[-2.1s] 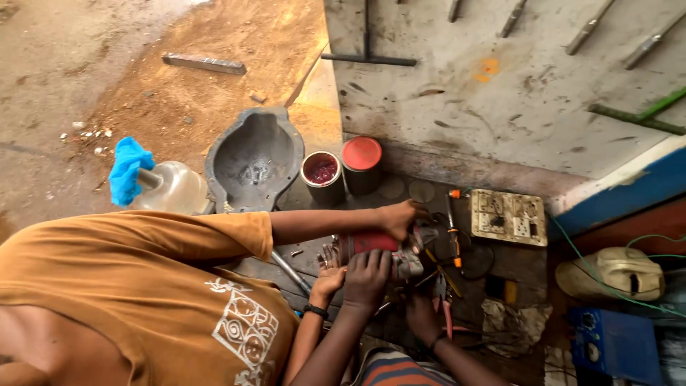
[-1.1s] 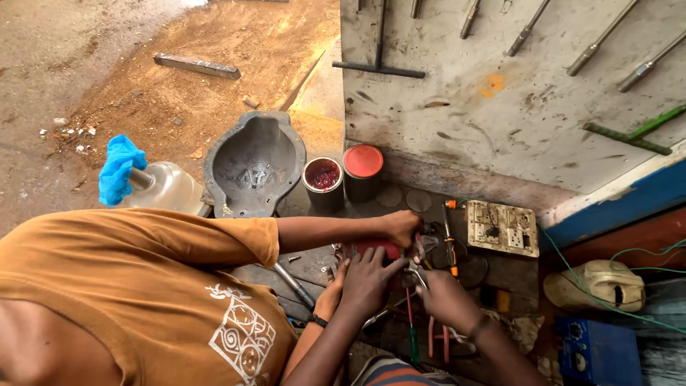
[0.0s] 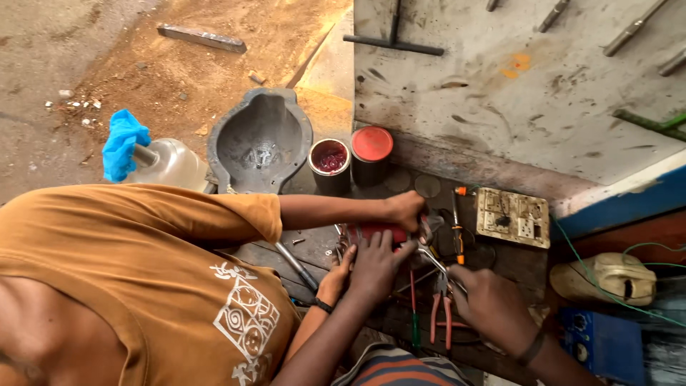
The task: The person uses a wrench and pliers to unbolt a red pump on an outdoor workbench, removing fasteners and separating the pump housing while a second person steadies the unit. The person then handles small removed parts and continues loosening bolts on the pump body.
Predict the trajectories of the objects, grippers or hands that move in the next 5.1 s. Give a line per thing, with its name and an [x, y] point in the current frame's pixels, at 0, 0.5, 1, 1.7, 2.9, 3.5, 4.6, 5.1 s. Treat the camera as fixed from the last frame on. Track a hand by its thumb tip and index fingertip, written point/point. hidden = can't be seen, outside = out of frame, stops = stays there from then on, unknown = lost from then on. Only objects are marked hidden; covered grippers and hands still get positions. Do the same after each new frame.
red pump: [379, 236] [384, 237] [397, 216] [387, 207] [387, 219] stops
silver socket wrench: [441, 267] [487, 281] [491, 274] [484, 267] stops
red screwdriver with green handle: [414, 309] [414, 309] [414, 309] [421, 273] [483, 246] [482, 244] [457, 259] [479, 241]
left hand: [390, 266]/[414, 241] [389, 265]/[396, 243] [403, 246]/[397, 219] [383, 205]/[369, 190] [390, 215]/[372, 204] [390, 214]/[371, 203] [389, 213]/[372, 197] [385, 219]/[371, 201]
right hand: [452, 291]/[452, 273] [478, 293]/[483, 282] [471, 304]/[476, 290] [418, 315]/[423, 294] [499, 286]/[500, 268] [500, 280]/[502, 265] [473, 298]/[474, 283] [510, 276]/[500, 249]

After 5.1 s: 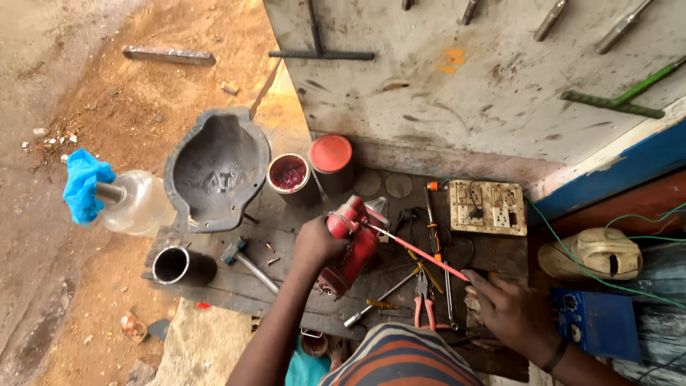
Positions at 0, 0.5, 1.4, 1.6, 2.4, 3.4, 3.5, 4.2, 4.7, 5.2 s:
red pump: [350, 244] [351, 243] [354, 240] [352, 237] [359, 251] [359, 252] [358, 251] [353, 258] [363, 253] [366, 253]
red screwdriver with green handle: [437, 264] [436, 255] [427, 316] stops
left hand: [348, 244]/[335, 225] [347, 236]/[334, 222] [337, 227]/[337, 218] [349, 222]/[337, 217] [370, 201]/[366, 197] [338, 210]/[340, 199] [337, 208]/[340, 194] [386, 293]/[327, 266] [378, 287]/[328, 255] [379, 283]/[330, 253]
right hand: [476, 294]/[465, 267] [467, 283]/[468, 272] [410, 235]/[415, 216] [387, 214]/[383, 208] [388, 259]/[391, 271] [366, 249]/[392, 231] [368, 251]/[393, 234] [383, 247]/[383, 237] [389, 248]/[388, 239] [391, 309]/[386, 293]

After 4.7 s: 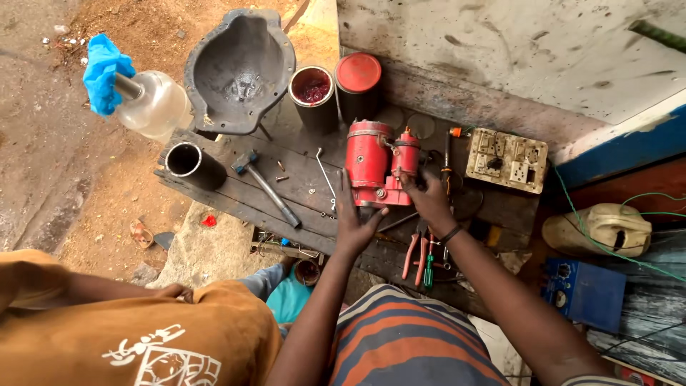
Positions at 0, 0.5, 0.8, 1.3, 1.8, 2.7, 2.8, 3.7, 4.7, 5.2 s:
red-handled pliers: [417, 249] [417, 249] [417, 249] [417, 249] [417, 249] [422, 260] [424, 257] [430, 257] [384, 128] [419, 66]
small metal punch: hidden hidden hidden hidden hidden [382, 215] [364, 165] [372, 153] [378, 149] [380, 150]
left hand: [387, 211]/[342, 171] [389, 208]/[343, 172] [405, 163]/[406, 157] [407, 150]/[412, 171] [402, 160]/[404, 161] [387, 187]/[390, 187] [375, 177]/[374, 170] [377, 162]/[368, 152] [378, 163]/[371, 157] [380, 163]/[374, 157]
right hand: [404, 176]/[403, 170] [392, 246]/[390, 231] [396, 250]/[388, 234] [374, 262]/[379, 239] [391, 264]/[389, 251] [401, 246]/[413, 229] [405, 246]/[416, 228] [441, 255]/[434, 243] [430, 175]/[407, 122] [432, 128]/[429, 101]

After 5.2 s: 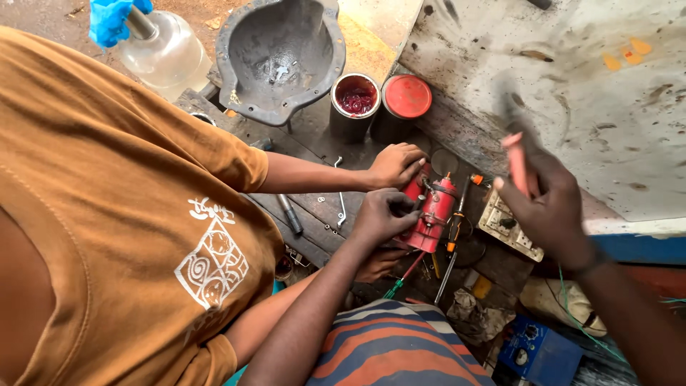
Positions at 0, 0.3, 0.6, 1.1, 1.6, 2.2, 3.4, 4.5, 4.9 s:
red-handled pliers: [516, 150] [467, 204] [449, 211] [454, 178] [443, 214] [473, 233] [433, 276] [423, 281] [423, 281]
metal hammer with blue head: [283, 200] [283, 200] [283, 200] [283, 200] [283, 200] [283, 200] [283, 200] [283, 200] [304, 270]
left hand: [417, 214]/[410, 204] [415, 214]/[409, 204] [414, 213]/[407, 205] [412, 216]/[405, 206] [413, 214]/[405, 207] [413, 209]/[402, 204] [363, 231]/[399, 263] [347, 232]/[361, 260] [318, 314]/[307, 309]
right hand: [489, 203]/[492, 172] [474, 246]/[465, 206] [468, 242]/[448, 195] [466, 227]/[450, 174] [476, 215]/[475, 176] [470, 274]/[476, 217] [429, 291]/[439, 268] [408, 324]/[407, 317] [300, 267]/[294, 271]

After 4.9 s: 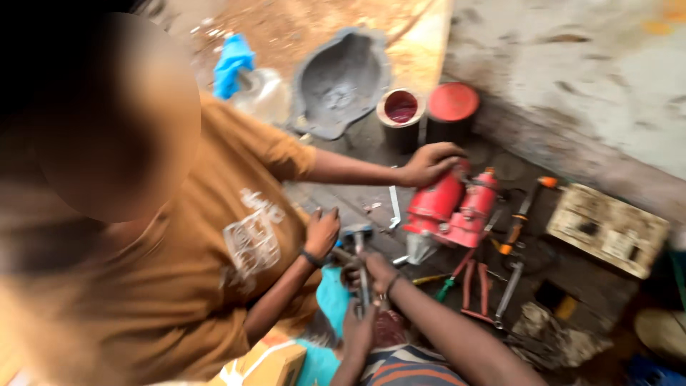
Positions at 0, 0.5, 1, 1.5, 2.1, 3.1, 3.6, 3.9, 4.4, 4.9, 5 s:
metal hammer with blue head: [361, 268] [433, 316] [491, 346] [522, 356] [533, 337] [509, 194] [505, 188] [497, 189] [510, 188] [560, 103] [590, 68]
left hand: [369, 299]/[361, 297] [376, 285]/[376, 271] [456, 209]/[450, 203] [457, 208]/[448, 202] [458, 206]/[451, 200] [462, 208]/[455, 202] [460, 205]/[454, 199] stops
right hand: [355, 259]/[349, 263] [439, 334]/[439, 317] [499, 371]/[499, 350] [523, 379]/[528, 365] [533, 358]/[539, 351] [523, 216]/[517, 193] [514, 196]/[506, 167] [506, 199]/[495, 171] [519, 195]/[512, 172] [555, 143]/[548, 119] [559, 132]/[556, 119]

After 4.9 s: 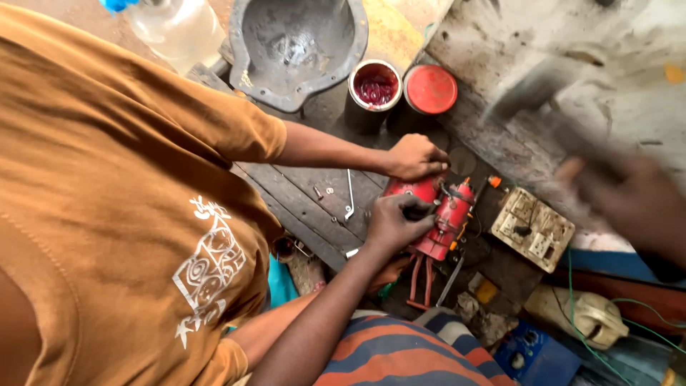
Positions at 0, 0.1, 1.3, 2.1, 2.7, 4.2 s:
metal hammer with blue head: [563, 127] [610, 98] [508, 209] [489, 208] [542, 186] [487, 339]
left hand: [434, 219]/[426, 209] [434, 218]/[426, 209] [435, 218]/[428, 206] [436, 218]/[431, 206] [431, 224]/[429, 211] [375, 289]/[384, 287]
right hand: [560, 181]/[555, 148] [571, 173]/[568, 153] [516, 250]/[512, 221] [501, 244]/[497, 204] [508, 249]/[501, 218] [472, 335]/[478, 333]

